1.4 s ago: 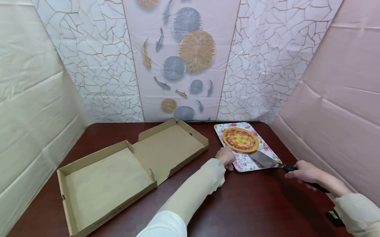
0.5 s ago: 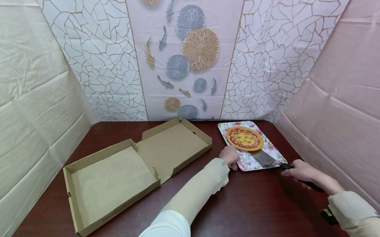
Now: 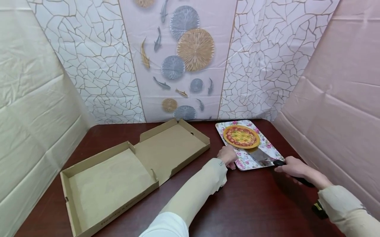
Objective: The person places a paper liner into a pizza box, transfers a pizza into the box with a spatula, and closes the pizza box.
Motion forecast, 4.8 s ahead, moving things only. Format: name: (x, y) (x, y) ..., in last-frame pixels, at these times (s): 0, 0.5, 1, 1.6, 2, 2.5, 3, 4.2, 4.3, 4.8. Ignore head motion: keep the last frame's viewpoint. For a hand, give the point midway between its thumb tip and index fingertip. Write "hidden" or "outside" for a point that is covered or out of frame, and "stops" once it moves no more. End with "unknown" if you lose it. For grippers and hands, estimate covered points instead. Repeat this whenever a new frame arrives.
metal spatula with black handle: (271, 160) (266, 159) (264, 156) (261, 154) (259, 153) (256, 152) (254, 150) (250, 148) stops
right hand: (283, 173) (277, 170) (274, 168) (271, 166) (268, 164) (266, 163) (264, 160) (260, 157) (260, 158) (257, 154)

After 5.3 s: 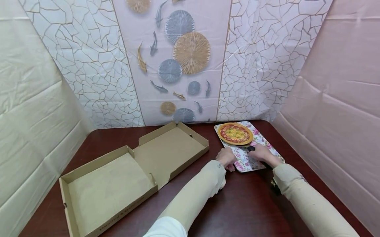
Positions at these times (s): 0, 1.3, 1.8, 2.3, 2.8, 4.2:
left hand: (237, 160) (237, 161) (236, 161) (234, 160) (224, 159) (140, 148)

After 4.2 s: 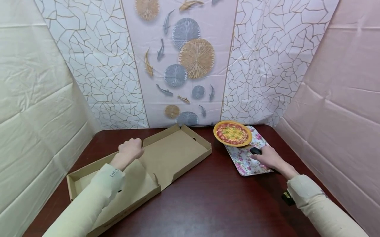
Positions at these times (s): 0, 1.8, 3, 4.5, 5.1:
round pizza with yellow crust: (233, 134) (220, 132) (212, 132) (201, 134) (196, 134)
metal spatula with black handle: (249, 149) (239, 146) (231, 146) (222, 146) (217, 146)
left hand: (145, 149) (79, 166) (83, 164) (86, 164) (87, 165)
right hand: (257, 158) (246, 155) (239, 154) (230, 155) (226, 155)

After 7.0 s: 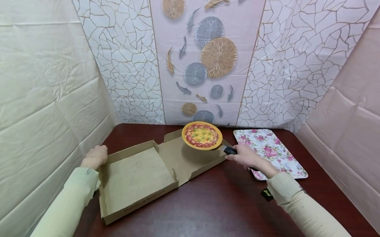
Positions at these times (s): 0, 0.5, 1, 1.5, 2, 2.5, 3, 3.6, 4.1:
round pizza with yellow crust: (202, 136) (197, 136) (193, 136) (189, 137) (183, 138) (178, 139) (172, 141) (167, 143) (158, 147)
metal spatula with black handle: (224, 149) (219, 149) (216, 149) (212, 149) (206, 149) (202, 150) (196, 151) (191, 153) (183, 155)
right hand: (232, 157) (228, 157) (225, 157) (220, 157) (215, 158) (210, 159) (206, 160) (201, 161) (194, 164)

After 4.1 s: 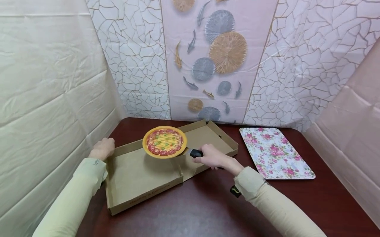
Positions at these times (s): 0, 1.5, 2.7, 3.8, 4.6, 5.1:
round pizza with yellow crust: (164, 142) (145, 154) (142, 163) stops
metal spatula with black handle: (189, 151) (169, 160) (163, 164) (162, 160) (168, 157) (174, 157)
right hand: (200, 160) (181, 167) (177, 170) (176, 164) (183, 161) (189, 161)

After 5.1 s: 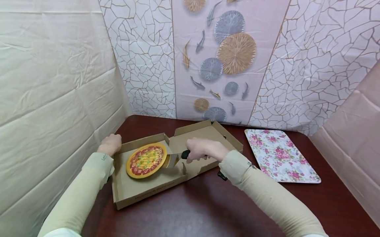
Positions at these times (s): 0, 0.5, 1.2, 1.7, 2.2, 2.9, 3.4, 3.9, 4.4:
metal spatula with black handle: (180, 155) (186, 157) (199, 150) (209, 140) (217, 139) (226, 140) (234, 141) (245, 142) (258, 144)
right hand: (195, 160) (201, 160) (213, 156) (220, 149) (226, 148) (235, 149) (244, 151) (254, 152) (267, 154)

